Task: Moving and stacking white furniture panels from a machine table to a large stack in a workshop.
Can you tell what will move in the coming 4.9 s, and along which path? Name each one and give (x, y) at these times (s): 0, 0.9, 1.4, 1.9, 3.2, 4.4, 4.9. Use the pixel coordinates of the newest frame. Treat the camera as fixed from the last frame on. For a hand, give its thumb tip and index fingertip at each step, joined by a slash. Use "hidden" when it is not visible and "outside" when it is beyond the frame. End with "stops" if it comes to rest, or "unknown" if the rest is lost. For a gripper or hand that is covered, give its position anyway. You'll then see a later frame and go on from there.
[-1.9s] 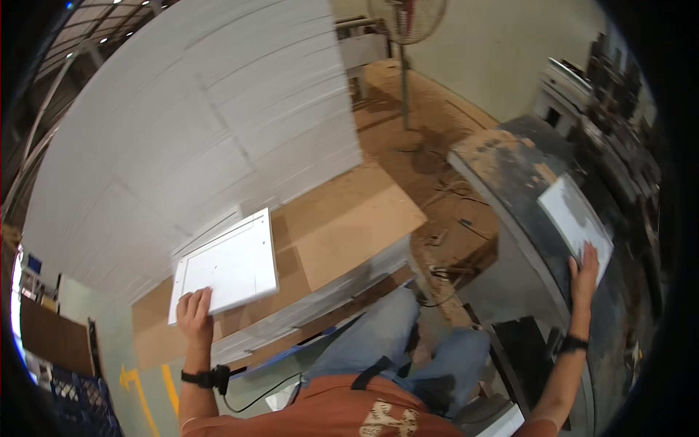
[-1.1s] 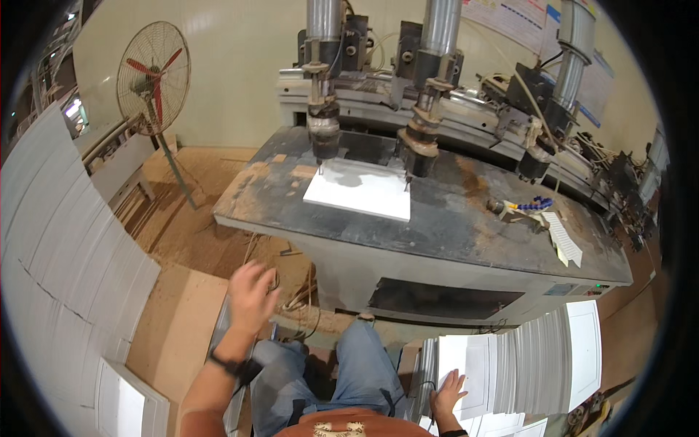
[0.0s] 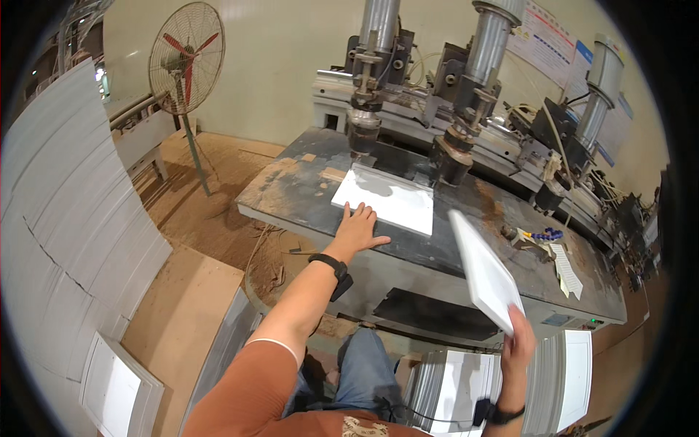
white rectangular panel: (386, 199) (275, 332) (104, 398) (105, 395) (105, 395) hidden hidden
white rectangular panel: (486, 271) (386, 196) (384, 201) (384, 201) (271, 337) hidden (112, 372)
white rectangular panel: (470, 388) (470, 388) (470, 388) (470, 388) (388, 208) stops
white rectangular panel: hidden hidden hidden hidden hidden (458, 382) (492, 271)
left hand: (388, 240)/(372, 212) (243, 363)/(251, 352) (125, 434)/(113, 416) (159, 380)/(135, 362) (238, 372)/(249, 367) (253, 284)/(254, 266) (386, 241)/(374, 215)
right hand: (510, 338)/(510, 313) (401, 231)/(407, 214) (399, 254)/(398, 235) (438, 407)/(464, 397) (405, 242)/(407, 226) (423, 411)/(442, 394) (498, 351)/(504, 331)

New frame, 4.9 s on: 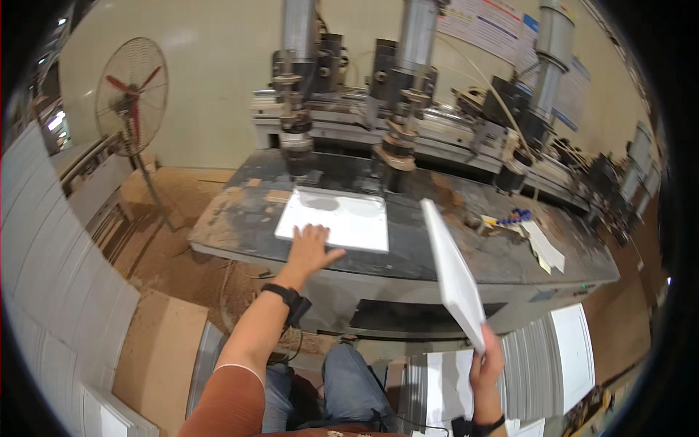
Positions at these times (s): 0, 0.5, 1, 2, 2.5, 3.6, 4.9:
white rectangular panel: (334, 220) (220, 384) outside (104, 425) (104, 425) hidden hidden
white rectangular panel: (453, 273) (341, 211) (337, 213) (337, 213) (327, 234) (95, 434) (94, 431)
white rectangular panel: (450, 388) hidden hidden (451, 377) (485, 375) (335, 209) (335, 213)
white rectangular panel: hidden hidden hidden hidden (446, 389) hidden (480, 292)
left hand: (342, 256)/(326, 231) (198, 415)/(201, 413) outside (337, 241)/(325, 222) (324, 267)/(316, 247) unknown
right hand: (478, 349)/(480, 330) (369, 242)/(367, 226) (428, 286)/(429, 273) (440, 403)/(448, 387) (484, 400)/(492, 379) (352, 232)/(351, 217) (489, 356)/(495, 340)

